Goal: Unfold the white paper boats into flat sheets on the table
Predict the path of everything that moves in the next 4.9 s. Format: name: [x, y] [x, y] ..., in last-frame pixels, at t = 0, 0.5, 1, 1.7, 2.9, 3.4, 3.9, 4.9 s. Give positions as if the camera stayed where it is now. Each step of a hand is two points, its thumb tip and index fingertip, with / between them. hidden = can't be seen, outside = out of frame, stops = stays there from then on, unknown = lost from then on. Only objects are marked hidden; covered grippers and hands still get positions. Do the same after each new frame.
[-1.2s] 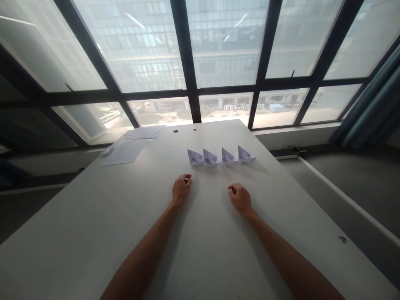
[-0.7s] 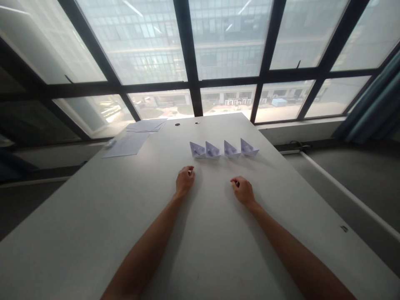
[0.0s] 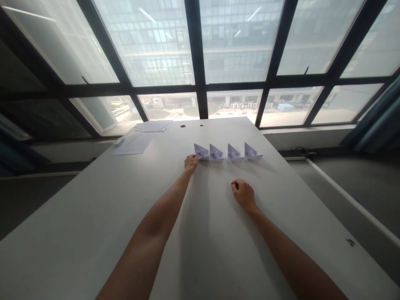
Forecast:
white paper boat: [201, 152] [200, 164] [222, 199] [222, 198] [218, 198] [218, 198] [212, 187] [208, 189]
left hand: [198, 156]/[199, 158] [195, 163]/[194, 163] [215, 192]/[217, 187] [213, 189]/[217, 190] [211, 186]/[215, 185] [199, 180]/[206, 180] [185, 173]/[185, 176] [187, 201]/[184, 188]
right hand: [235, 185]/[232, 185] [233, 183]/[230, 182] [221, 186]/[221, 187] [235, 181]/[234, 184] [225, 186]/[225, 195] [228, 183]/[229, 191] [233, 178]/[233, 183] [225, 191]/[227, 181]

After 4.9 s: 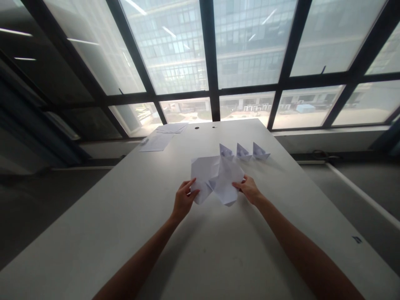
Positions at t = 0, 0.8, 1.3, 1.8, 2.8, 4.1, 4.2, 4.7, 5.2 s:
white paper boat: [217, 178] [208, 175] [210, 202] [204, 199] [196, 206] stops
white paper boat: [226, 151] [226, 151] [226, 151] [226, 151] [214, 170] [218, 180] [219, 178] [227, 166] [217, 163]
left hand: [199, 189]/[197, 179] [199, 192]/[187, 176] [195, 201]/[199, 194] [206, 204]/[207, 188] [209, 169]/[204, 165] [204, 168]/[203, 170] [204, 167]/[203, 170] [213, 172]/[214, 170] [208, 168]/[207, 164]
right hand: [232, 184]/[234, 175] [235, 181]/[235, 177] [230, 179]/[229, 176] [213, 195]/[211, 186] [224, 183]/[218, 181] [231, 168]/[231, 173] [233, 166]/[232, 170] [242, 160]/[242, 162] [231, 169]/[234, 168]

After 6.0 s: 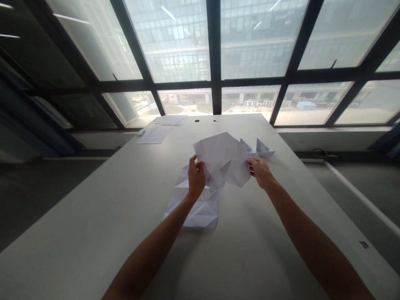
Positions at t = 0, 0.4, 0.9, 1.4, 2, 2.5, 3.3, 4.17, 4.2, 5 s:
white paper boat: [223, 159] [233, 166] [223, 184] [194, 192] [194, 198] [192, 194] [190, 195] [185, 198] [185, 199] [181, 198]
white paper boat: [246, 146] [246, 146] [246, 146] [246, 146] [246, 146] [246, 146] [246, 146] [246, 146] [246, 146] [223, 165]
left hand: [202, 163]/[199, 155] [203, 170]/[190, 157] [199, 206]/[203, 191] [181, 219]/[184, 207] [201, 202]/[203, 185] [197, 194]/[197, 181] [198, 193]/[193, 180] [210, 178]/[207, 170] [210, 179]/[207, 171] [207, 173]/[206, 167]
right hand: [246, 161]/[246, 162] [263, 153]/[262, 155] [251, 157]/[250, 158] [206, 161]/[205, 161] [202, 159]/[203, 158] [210, 184]/[211, 175] [207, 199]/[208, 184] [210, 210]/[207, 206] [210, 208]/[208, 204] [236, 173]/[232, 173]

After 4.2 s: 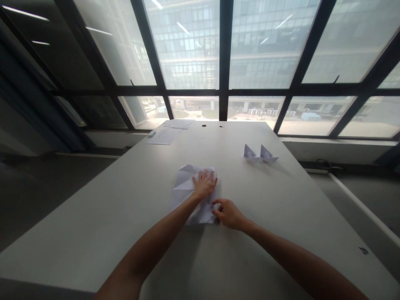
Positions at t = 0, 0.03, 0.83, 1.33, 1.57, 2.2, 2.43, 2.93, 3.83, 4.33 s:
white paper boat: [250, 153] [250, 153] [235, 165] [221, 182] [222, 183] [225, 188] [228, 184] [218, 172] [230, 162] [232, 163]
left hand: [216, 179]/[213, 171] [217, 180]/[213, 172] [215, 174]/[214, 168] [218, 178]/[219, 171] [219, 179]/[219, 172] [219, 178]/[219, 183] [214, 173]/[215, 178] [204, 170]/[204, 177] [220, 178]/[214, 166] [216, 173]/[216, 167]
right hand: [216, 208]/[213, 204] [217, 206]/[214, 203] [241, 175]/[238, 174] [223, 181]/[223, 185] [220, 173]/[224, 182] [234, 170]/[234, 173] [244, 166]/[245, 169] [231, 173]/[229, 175] [245, 165]/[248, 175] [252, 161]/[256, 170]

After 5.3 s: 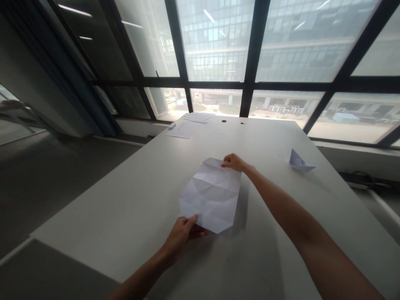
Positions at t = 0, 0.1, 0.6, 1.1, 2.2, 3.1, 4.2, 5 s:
white paper boat: [300, 163] [300, 163] [300, 163] [300, 163] [300, 163] [276, 167] [256, 190] [255, 193]
left hand: [200, 213]/[200, 223] [199, 215]/[200, 224] [182, 213]/[183, 216] [183, 213]/[178, 213] [232, 170]/[234, 170] [240, 171]/[239, 171] [251, 176]/[251, 179] [256, 185]/[256, 182]
right hand: [221, 166]/[224, 165] [220, 166]/[222, 165] [218, 169]/[219, 168] [218, 169]/[218, 168] [215, 199]/[216, 185] [284, 177]/[281, 175] [266, 184]/[259, 188] [263, 186]/[258, 179]

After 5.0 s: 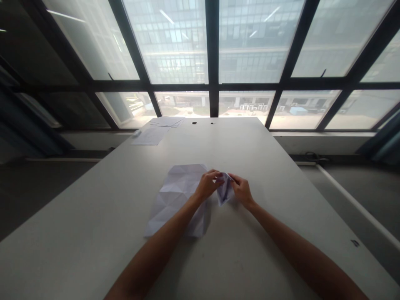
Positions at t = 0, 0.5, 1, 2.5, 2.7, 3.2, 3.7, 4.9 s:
white paper boat: [225, 187] [221, 187] [224, 186] [239, 171] [227, 182] [226, 190] [230, 184] [230, 166]
left hand: [224, 180]/[224, 177] [225, 177]/[223, 175] [217, 172]/[220, 174] [222, 173]/[218, 172] [226, 177]/[222, 170] [223, 178]/[220, 186] [219, 170]/[216, 179] [218, 174]/[215, 170]
right hand: [230, 179]/[226, 174] [227, 183]/[222, 175] [231, 177]/[225, 173] [247, 171]/[244, 178] [235, 177]/[233, 182] [227, 180]/[228, 180] unknown

